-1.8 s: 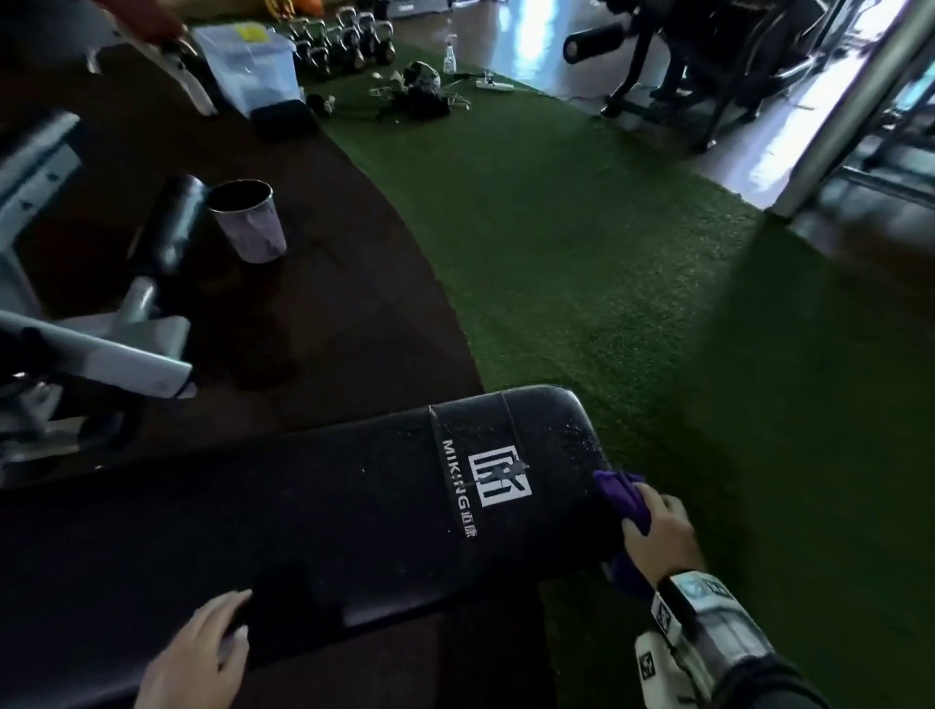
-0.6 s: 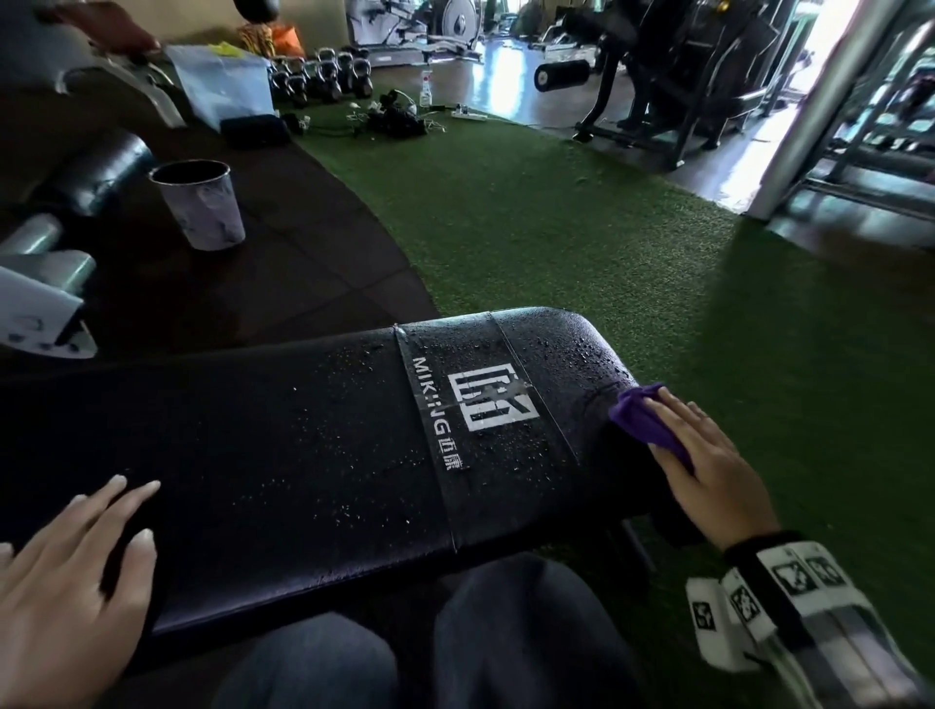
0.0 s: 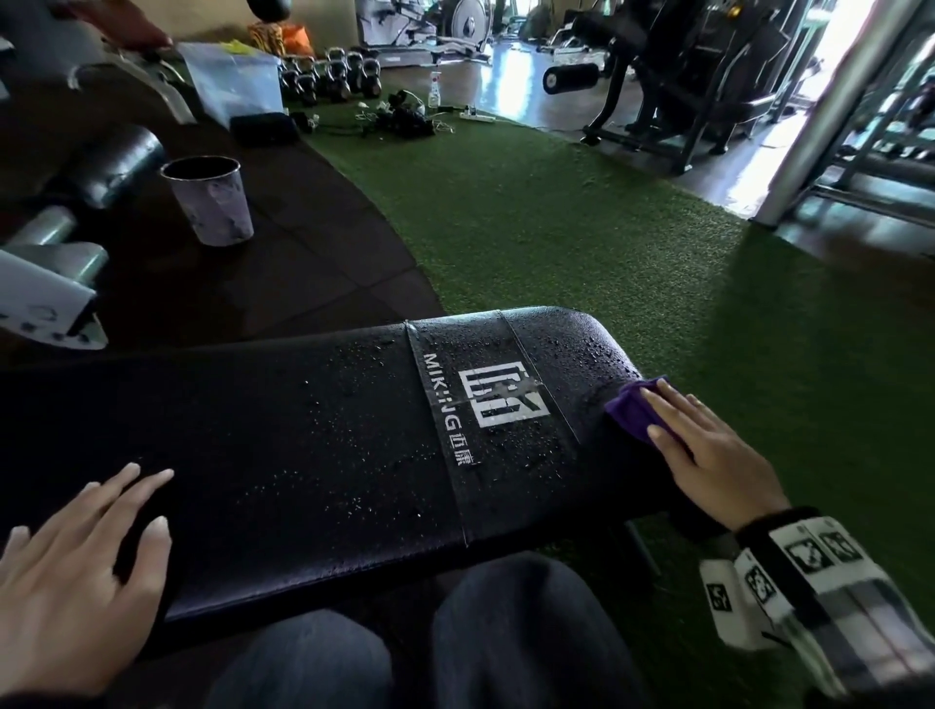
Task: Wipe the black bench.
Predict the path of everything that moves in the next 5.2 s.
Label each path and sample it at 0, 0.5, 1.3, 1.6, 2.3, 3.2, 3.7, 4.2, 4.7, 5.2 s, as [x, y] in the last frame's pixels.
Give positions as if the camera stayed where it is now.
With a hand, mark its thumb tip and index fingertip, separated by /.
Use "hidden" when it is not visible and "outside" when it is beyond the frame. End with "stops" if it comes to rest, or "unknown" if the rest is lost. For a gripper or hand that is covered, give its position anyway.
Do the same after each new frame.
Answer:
purple cloth: [640, 411] [622, 422] [621, 384] [583, 371] [578, 383] [568, 337] [561, 328] [564, 324] [560, 320] [549, 332]
left hand: [147, 533]/[152, 483] [150, 526]/[163, 478] [152, 526]/[164, 473] [150, 526]/[157, 477] [151, 525]/[158, 470] [202, 498]/[177, 453] [203, 496]/[184, 451] stops
right hand: [648, 426]/[640, 384] [632, 449]/[617, 397] [628, 402]/[610, 352] [586, 389]/[564, 347] [584, 405]/[557, 357] [575, 348]/[556, 310] [566, 335]/[548, 299] [565, 327]/[551, 292] [556, 313]/[548, 282] [563, 342]/[535, 306]

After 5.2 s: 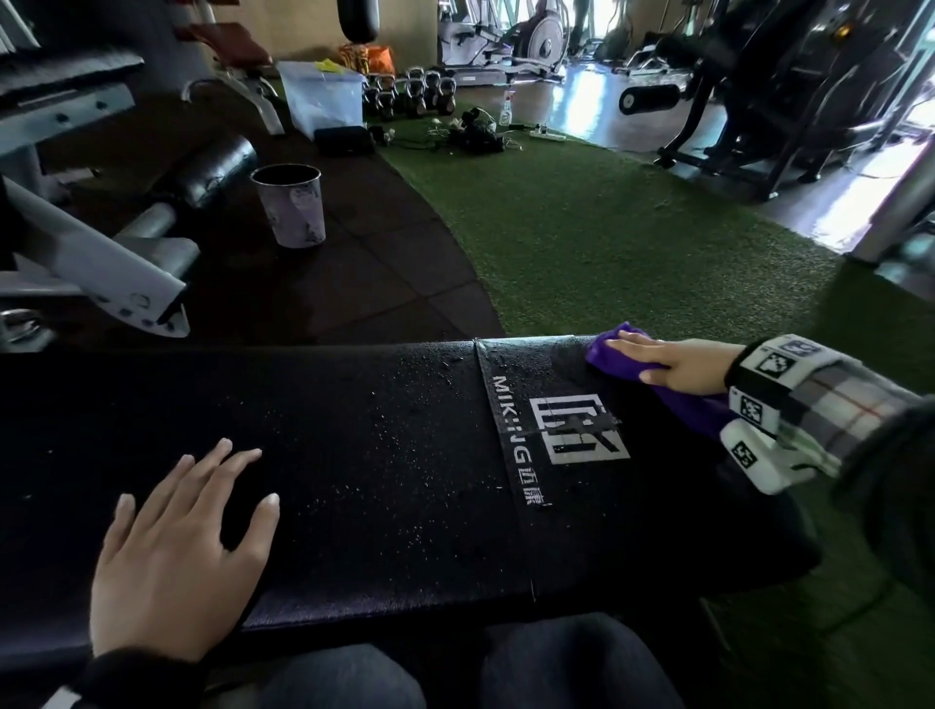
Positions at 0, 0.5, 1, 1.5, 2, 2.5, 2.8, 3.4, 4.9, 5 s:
purple cloth: [628, 364] [618, 374] [593, 397] [610, 378] [629, 380] [661, 416] [621, 407] [635, 416] [628, 504] [647, 532]
right hand: [644, 377]/[615, 335] [640, 396]/[604, 347] [608, 415]/[555, 385] [626, 390]/[578, 353] [650, 396]/[601, 354] [686, 442]/[634, 405] [635, 424]/[585, 382] [655, 433]/[599, 394] [643, 549]/[618, 496] [670, 585]/[635, 526]

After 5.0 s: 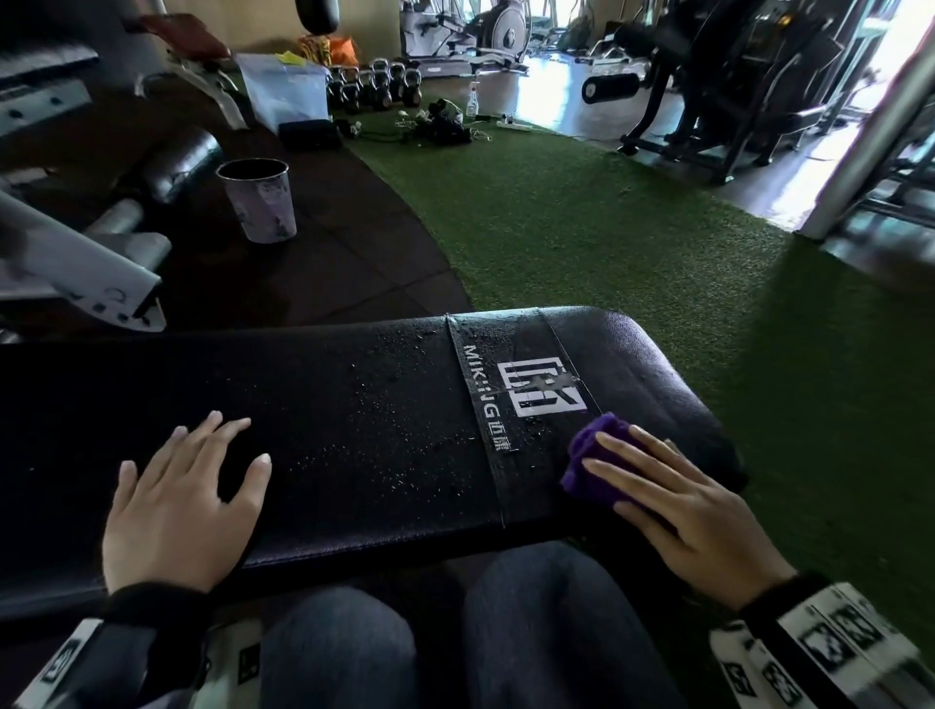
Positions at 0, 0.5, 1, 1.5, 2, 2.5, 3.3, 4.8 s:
purple cloth: [599, 463] [587, 436] [592, 418] [589, 416] [577, 438] [557, 461] [566, 402] [495, 364]
right hand: [618, 504]/[589, 461] [602, 469]/[580, 430] [601, 448]/[583, 413] [593, 446]/[576, 411] [593, 471]/[567, 431] [577, 497]/[545, 458] [563, 415]/[537, 369] [493, 374]/[459, 338]

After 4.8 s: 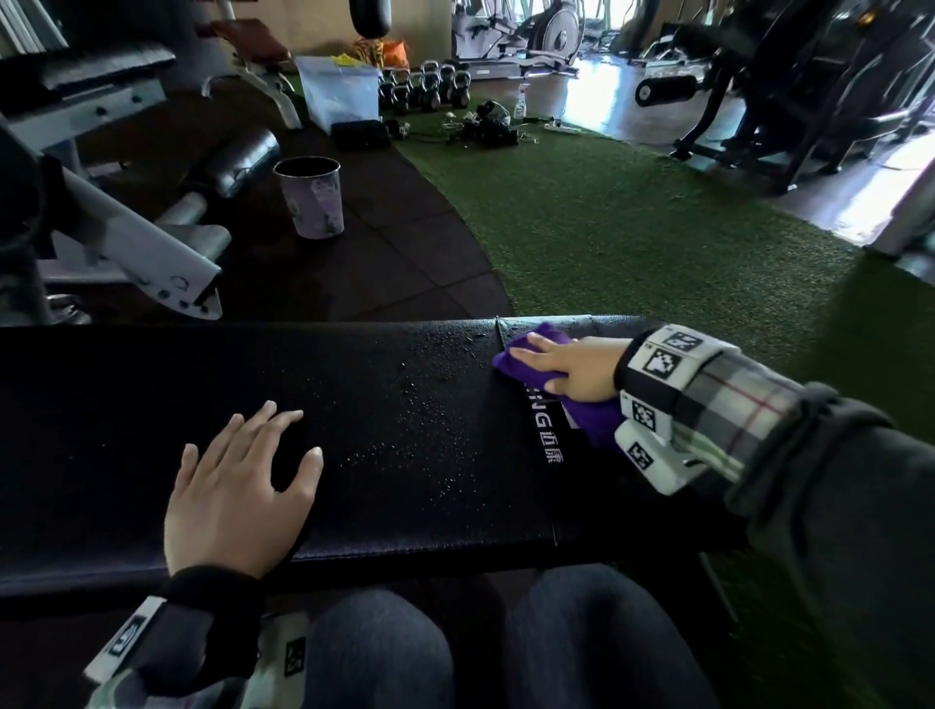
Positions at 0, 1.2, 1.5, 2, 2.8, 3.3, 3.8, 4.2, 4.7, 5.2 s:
purple cloth: [548, 371] [585, 342] [537, 350] [532, 336] [525, 330] [481, 356] [464, 344] [496, 333] [509, 355] [469, 405]
left hand: [315, 451]/[298, 409] [312, 450]/[299, 405] [312, 451]/[299, 409] [313, 449]/[298, 406] [311, 451]/[294, 402] [183, 445]/[196, 394] [182, 454]/[193, 399] stops
right hand: [546, 382]/[511, 343] [572, 328]/[557, 288] [545, 358]/[502, 328] [534, 340]/[502, 304] [521, 328]/[497, 293] [492, 372]/[460, 332] [463, 349]/[443, 314] [486, 334]/[474, 297] [510, 366]/[483, 326] [494, 431]/[433, 397]

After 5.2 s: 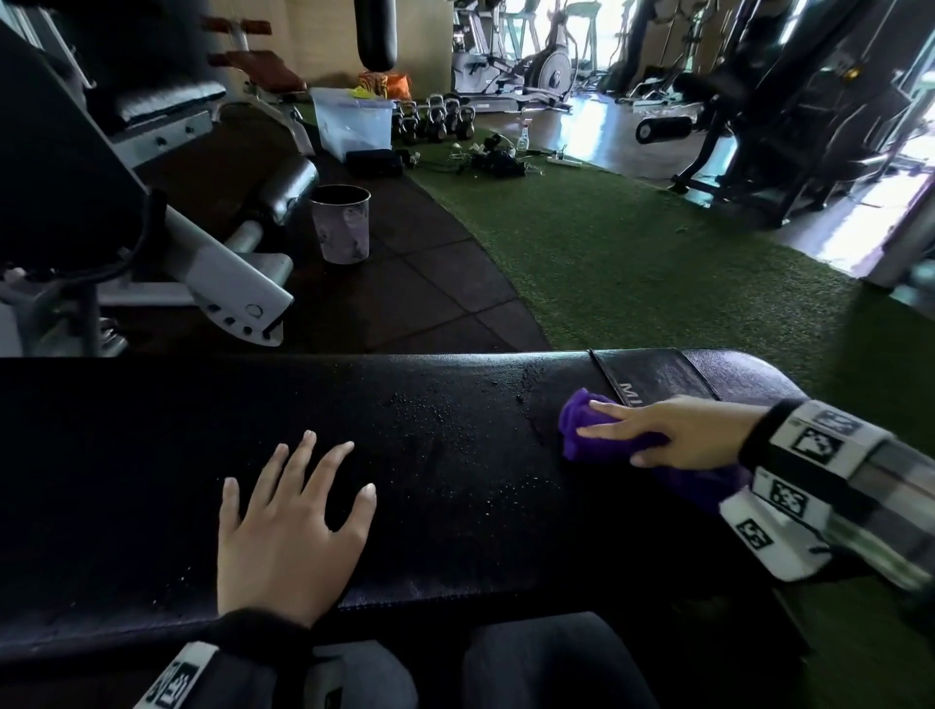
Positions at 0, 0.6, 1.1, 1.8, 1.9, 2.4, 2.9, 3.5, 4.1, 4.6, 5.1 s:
purple cloth: [606, 437] [612, 437] [603, 440] [624, 489] [653, 487] [629, 484] [620, 476] [620, 476] [598, 473] [599, 509] [550, 547]
right hand: [630, 462]/[571, 429] [632, 465]/[577, 431] [632, 468]/[571, 435] [662, 521]/[588, 489] [691, 517]/[621, 483] [661, 527]/[599, 478] [622, 519]/[603, 459] [626, 513]/[610, 470] [602, 509]/[588, 466] [615, 554]/[586, 506] [570, 598]/[535, 551]

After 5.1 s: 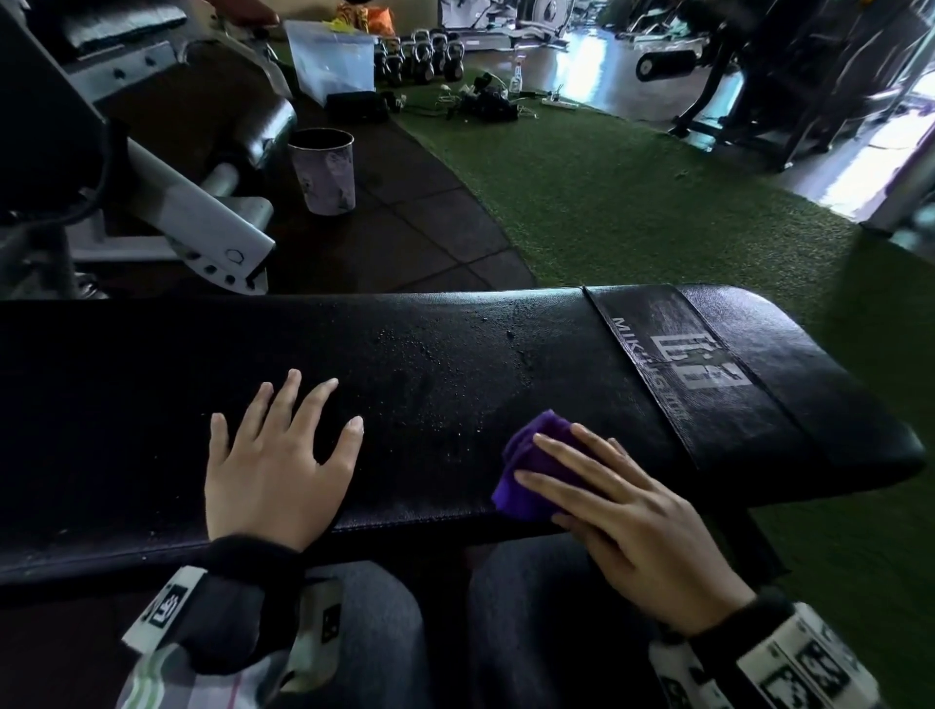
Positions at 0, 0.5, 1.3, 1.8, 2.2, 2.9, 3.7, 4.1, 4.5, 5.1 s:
purple cloth: [538, 469] [503, 448] [497, 409] [485, 391] [550, 367] [531, 339] [515, 308] [500, 324] [464, 315] [452, 314]
right hand: [556, 515]/[522, 473] [520, 491]/[487, 449] [522, 443]/[466, 407] [497, 416]/[448, 380] [557, 386]/[511, 344] [531, 341]/[491, 308] [507, 308]/[477, 274] [519, 339]/[469, 315] [465, 322]/[424, 291] [445, 315]/[420, 272]

